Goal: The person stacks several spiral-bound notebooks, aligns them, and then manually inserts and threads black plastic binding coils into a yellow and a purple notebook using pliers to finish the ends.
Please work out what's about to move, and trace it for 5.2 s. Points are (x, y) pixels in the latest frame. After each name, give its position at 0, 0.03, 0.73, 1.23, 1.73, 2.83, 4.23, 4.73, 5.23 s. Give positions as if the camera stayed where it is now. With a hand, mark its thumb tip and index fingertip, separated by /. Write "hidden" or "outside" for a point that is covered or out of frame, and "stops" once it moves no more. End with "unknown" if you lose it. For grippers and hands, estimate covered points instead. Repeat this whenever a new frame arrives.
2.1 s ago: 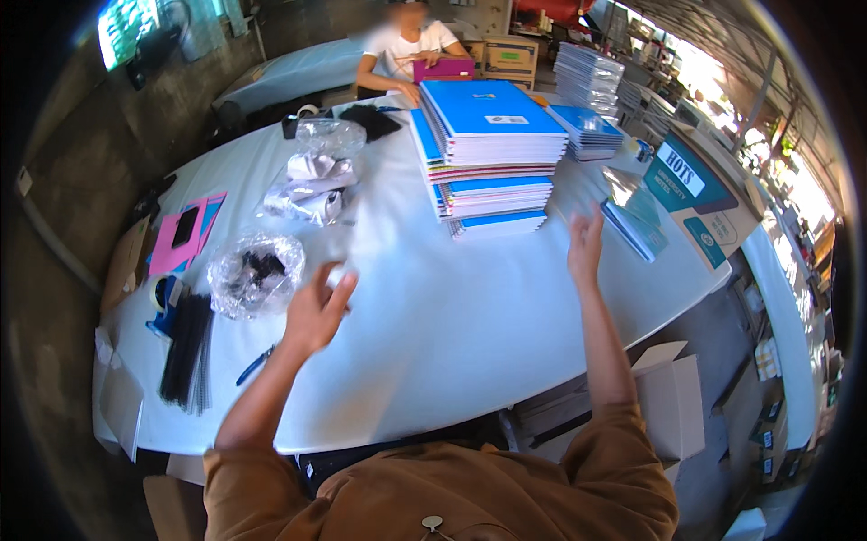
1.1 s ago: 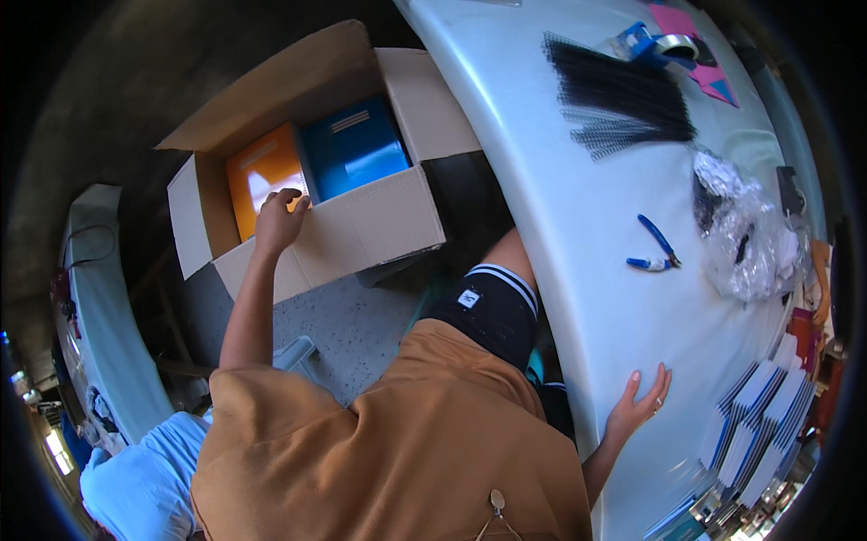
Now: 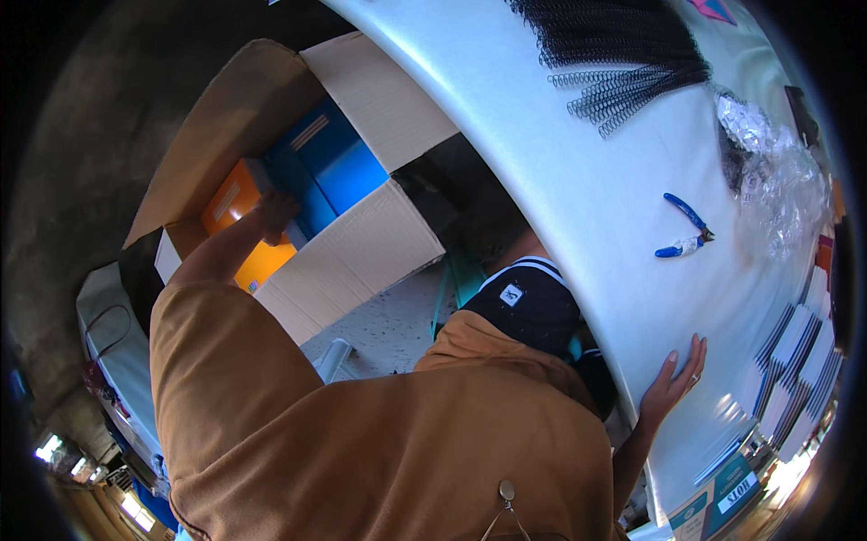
yellow notebook: (241, 216) (241, 217) (240, 274) (451, 317) (706, 353) (736, 343) stops
stack of notebooks: (264, 189) (264, 190) (235, 233) (467, 331) (666, 342) (715, 353) stops
blue-handled pliers: (691, 231) (691, 231) (691, 231) (691, 231) (691, 231) (691, 231) (691, 231) (800, 306) (744, 354)
folded blue cover sheet: hidden hidden hidden hidden hidden (306, 171) (289, 160) (226, 177) (537, 92)
left hand: (274, 243)/(291, 211) (274, 244)/(291, 212) (199, 255)/(208, 221) (168, 441)/(98, 325) (757, 285)/(745, 210) (312, 169)/(292, 174) (310, 171)/(297, 175) (202, 165)/(204, 174) outside
right hand: (677, 354)/(696, 337) (677, 354)/(697, 337) (635, 324)/(665, 308) (519, 389)/(606, 273) (697, 411)/(697, 375) (712, 406)/(698, 394) (702, 311)/(711, 289) (763, 335)/(767, 316) (748, 408)/(759, 267)

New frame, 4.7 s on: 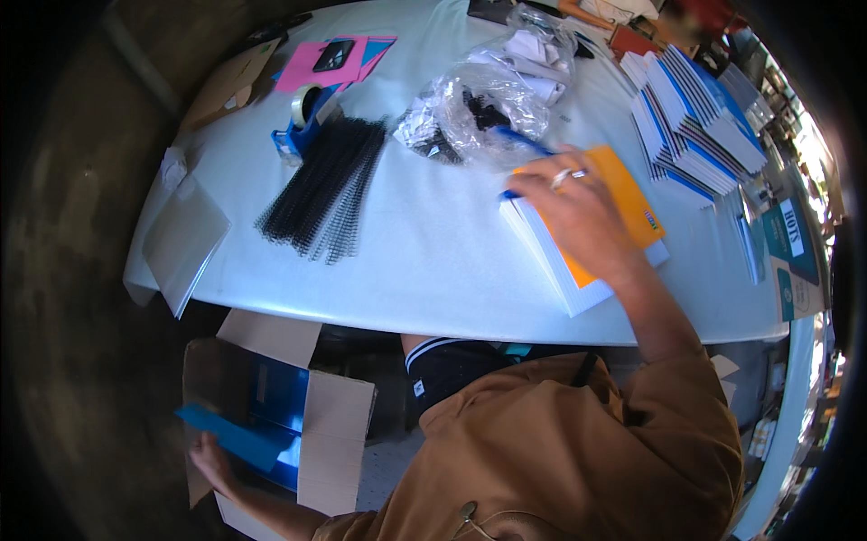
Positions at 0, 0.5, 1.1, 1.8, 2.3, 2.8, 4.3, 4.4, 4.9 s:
yellow notebook: (616, 210) (616, 210) (616, 210) (616, 210) (616, 210) (616, 210) (597, 205) (600, 209) (600, 212)
stack of notebooks: (576, 250) (576, 250) (576, 250) hidden hidden hidden (618, 237) (619, 237) (609, 230)
blue-handled pliers: (526, 149) (597, 210) stops
folded blue cover sheet: (233, 438) (280, 297) (332, 20) (354, 14) (387, 17) (365, 11) (358, 58) stops
black smartphone: (333, 55) (333, 55) (333, 55) (333, 55) (337, 55) (311, 43) (349, 60) stops
left hand: (210, 432)/(215, 438) (185, 349)/(197, 315) (252, 96)/(260, 116) (320, 56)/(317, 58) (353, 67)/(319, 62) (308, 30)/(313, 53) (586, 312)/(599, 260) (581, 309)/(596, 264) (579, 339)/(596, 293)
right hand: (537, 202)/(519, 193) (531, 261)/(473, 191) (413, 7)/(417, 7) (384, 51)/(393, 51) (420, 49)/(425, 44) (388, 45)/(394, 38) (666, 278)/(685, 261) (650, 301)/(671, 285) (645, 303)/(663, 290)

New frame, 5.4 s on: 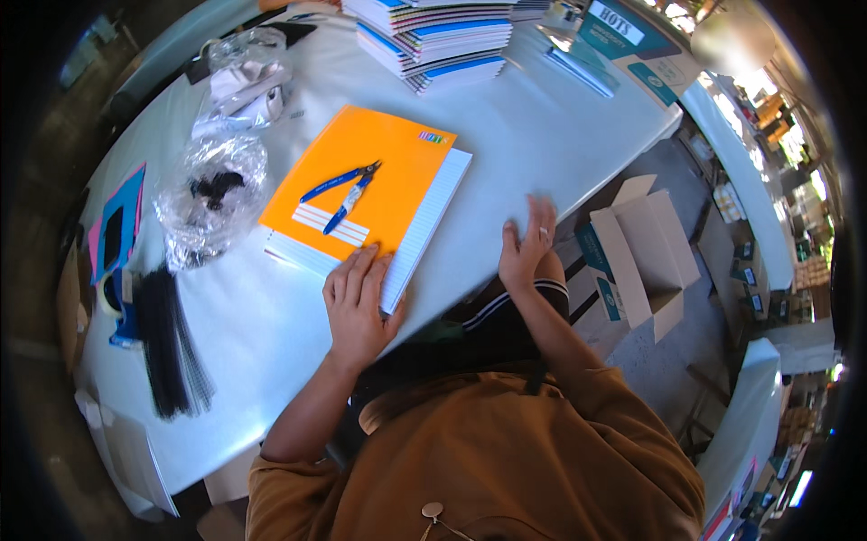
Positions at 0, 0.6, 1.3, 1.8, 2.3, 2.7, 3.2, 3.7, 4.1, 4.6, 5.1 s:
yellow notebook: (360, 189) (363, 190) (302, 149) (297, 150) (291, 155) (287, 130) (415, 122) (361, 268) (366, 261) (380, 247) (392, 242)
stack of notebooks: (371, 214) (379, 216) (322, 194) (320, 221) stops
blue-handled pliers: (347, 191) (347, 191) (291, 152) (232, 157) (212, 162) (187, 162) (231, 169) (277, 178) stops
left hand: (397, 294)/(384, 257) (377, 259)/(351, 231) (302, 164)/(288, 165) (226, 176)/(222, 182) (203, 182)/(209, 188) (196, 186)/(202, 187) (333, 209)/(291, 167) (324, 327)/(318, 306) (327, 314)/(319, 295) (184, 302)/(164, 307) (157, 270)/(147, 285)
right hand: (508, 225)/(527, 203) (415, 249)/(413, 220) (362, 168)/(353, 133) (343, 222)/(308, 188) (341, 207)/(315, 196) (346, 150)/(335, 144) (542, 143)/(534, 127) (431, 254)/(419, 226) (437, 224)/(416, 206) (449, 206)/(432, 197) (471, 222)/(459, 203)

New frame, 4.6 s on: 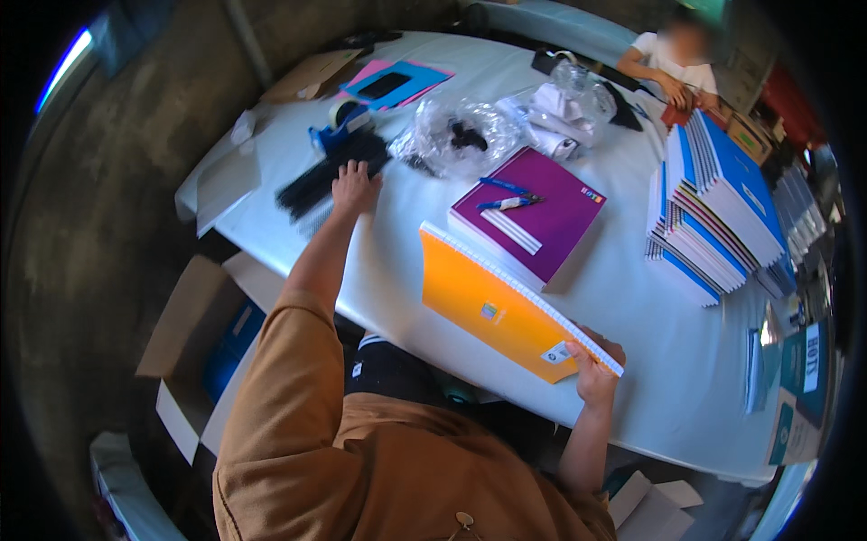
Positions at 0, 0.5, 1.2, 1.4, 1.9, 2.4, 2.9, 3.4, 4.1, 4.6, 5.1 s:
yellow notebook: (508, 308) (517, 315) (525, 302) (522, 299) (521, 302) (516, 310) (508, 313) (510, 311) (511, 303) (514, 306) (497, 312)
black plastic binding coil: hidden (383, 143) (440, 182) (435, 207) (377, 234) (416, 206) (352, 216) (350, 209) (378, 213) (427, 199) (431, 218)
left hand: (379, 177)/(364, 162) (388, 141)/(372, 139) (418, 184)/(423, 195) (417, 211)/(420, 219) (438, 185)/(417, 220) (432, 233)/(459, 197) (431, 208)/(437, 229) (431, 206)/(441, 218) (439, 206)/(447, 194) (438, 220)/(442, 199) (433, 232)/(449, 198)
right hand: (569, 341)/(569, 324) (567, 365)/(576, 348) (576, 351)/(589, 333) (577, 350)/(589, 331) (573, 356)/(578, 337) (569, 357)/(580, 339) (567, 360)/(571, 341) (568, 356)/(573, 340) (562, 349)/(567, 336) (555, 355)/(563, 339) (548, 356)/(553, 336)

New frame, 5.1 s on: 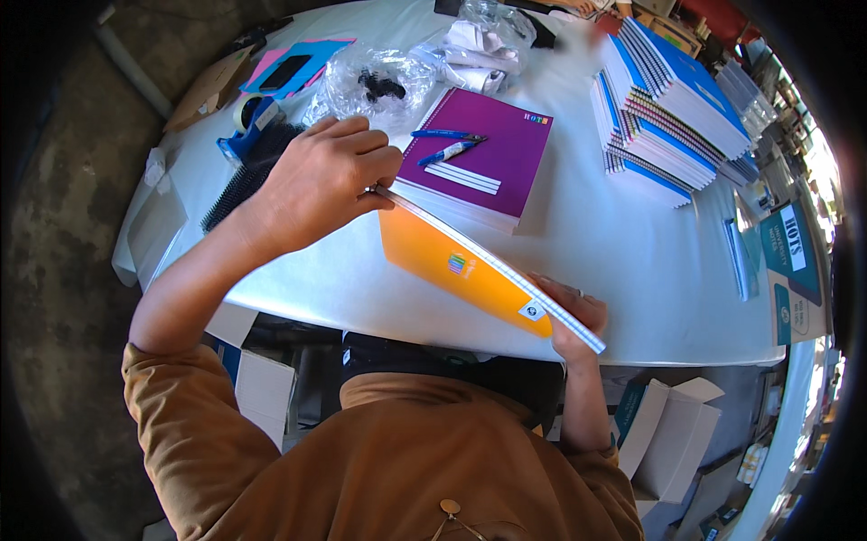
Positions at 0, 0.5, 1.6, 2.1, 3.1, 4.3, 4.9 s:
yellow notebook: (474, 270) (451, 283) (452, 293) (456, 275) (469, 269) (442, 308) (433, 280)
black plastic binding coil: (371, 191) (302, 155) (330, 205) (319, 176) (351, 172) (344, 249) (314, 175)
left hand: (378, 206)/(384, 162) (395, 296)/(361, 210) (235, 538)/(68, 457) unknown
right hand: (542, 301)/(541, 278) (515, 321)/(513, 297) (506, 334)/(508, 297) (513, 317)/(510, 289) (526, 297)/(532, 280) (476, 325)/(478, 299) (492, 303)/(485, 275)

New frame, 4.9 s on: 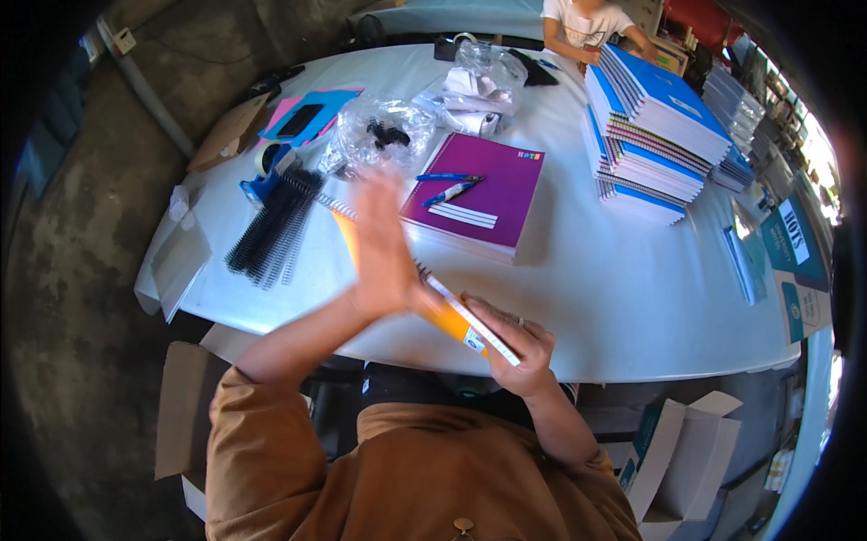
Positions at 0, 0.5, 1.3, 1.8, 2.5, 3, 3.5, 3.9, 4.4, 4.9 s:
yellow notebook: (436, 300) (438, 305) (422, 290) (413, 266) (361, 292) (659, 262) (643, 277) stops
purple notebook: (477, 189) (477, 189) (477, 189) (477, 189) (477, 189) (477, 189) (479, 186) (516, 202) (503, 284) (487, 289)
blue-handled pliers: (454, 185) (454, 185) (454, 185) (454, 185) (454, 185) (460, 180) (446, 174) (437, 167) (452, 185) (452, 185)
black plastic binding coil: (339, 210) (376, 262) (401, 269) (441, 262) (393, 283) (618, 264) (589, 267) stops
left hand: (458, 314)/(432, 232) (455, 392)/(455, 325) (471, 420)/(493, 341) (494, 404)/(483, 304) (491, 336)/(497, 320) (449, 200)/(446, 174) (433, 187)/(427, 184) (434, 191)/(429, 184) (429, 288)/(434, 263) (388, 293)/(395, 283)
right hand: (493, 325)/(484, 298) (475, 337)/(466, 316) (458, 336)/(503, 273) (459, 317)/(520, 259) (479, 324)/(551, 254) (628, 319)/(628, 299) (491, 249)/(487, 226) (589, 267)/(585, 252) (560, 323)/(568, 311) (556, 302)/(556, 282)

